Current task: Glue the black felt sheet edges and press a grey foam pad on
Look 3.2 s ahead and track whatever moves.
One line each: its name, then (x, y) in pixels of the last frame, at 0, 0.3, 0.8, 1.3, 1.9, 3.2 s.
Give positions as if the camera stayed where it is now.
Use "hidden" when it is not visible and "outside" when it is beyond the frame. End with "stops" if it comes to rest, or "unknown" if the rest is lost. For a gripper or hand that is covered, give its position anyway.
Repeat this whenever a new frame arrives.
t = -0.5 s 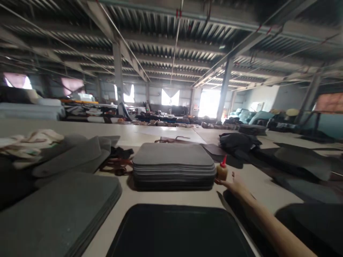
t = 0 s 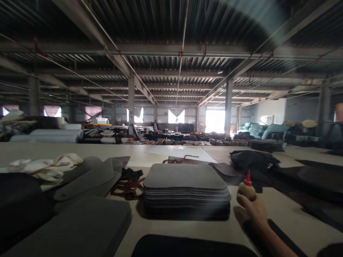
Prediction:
glue bottle with red nozzle: (240, 207) (242, 212) outside outside outside outside

